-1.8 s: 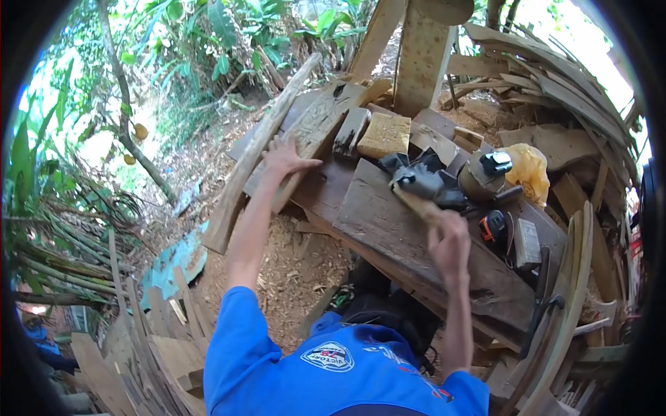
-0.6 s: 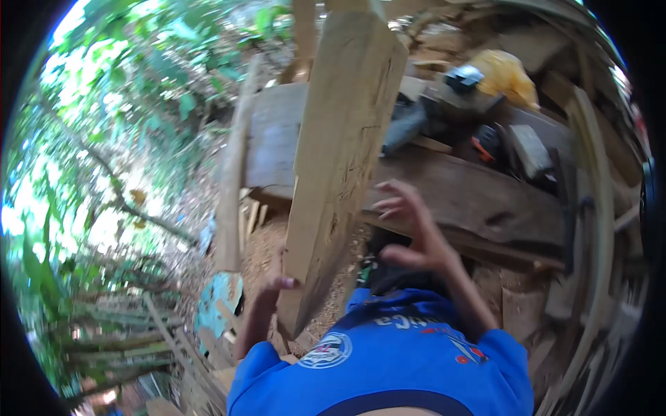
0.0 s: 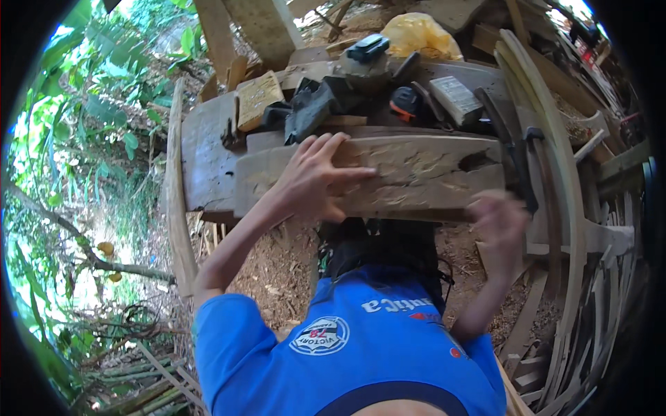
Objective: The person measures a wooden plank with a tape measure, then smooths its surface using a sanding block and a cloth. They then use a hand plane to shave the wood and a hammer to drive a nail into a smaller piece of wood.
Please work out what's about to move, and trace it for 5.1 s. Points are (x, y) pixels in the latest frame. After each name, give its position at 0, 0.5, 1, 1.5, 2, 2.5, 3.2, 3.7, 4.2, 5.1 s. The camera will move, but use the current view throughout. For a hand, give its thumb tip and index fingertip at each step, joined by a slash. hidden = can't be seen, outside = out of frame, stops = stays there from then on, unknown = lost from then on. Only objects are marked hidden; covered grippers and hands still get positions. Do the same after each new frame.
wide worn wooden plank with lettering: (373, 177) (381, 171) (381, 174) (379, 174) (375, 173) (374, 173) (391, 168) stops
wide chisel with wooden handle: (510, 146) (520, 154) (598, 189) (515, 183) (500, 170) (480, 103) (312, 135) (350, 73) (413, 53) (491, 60)
left hand: (335, 210)/(372, 172) (319, 195)/(315, 138) (272, 163)/(267, 141) (268, 165)/(263, 142) (268, 164)/(263, 142) (271, 164)/(260, 141) (272, 130)/(273, 113) (380, 54)/(368, 60) (450, 64)/(440, 59) (514, 84)/(506, 77)
right hand: (483, 200)/(480, 194) (514, 129)/(515, 128) (643, 197)/(637, 203) (587, 179)/(578, 186) (568, 161)/(562, 169) (498, 78)/(489, 67) (504, 150)/(507, 140) (453, 108)/(473, 90) (454, 112)/(470, 100) (477, 93)/(485, 90)

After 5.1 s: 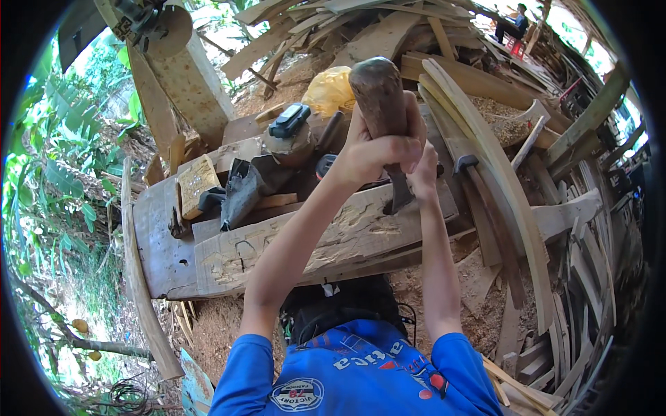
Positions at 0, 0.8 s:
wide chisel with wooden handle: (387, 130) (403, 137)
left hand: (414, 151)/(406, 141) (429, 146)/(414, 139)

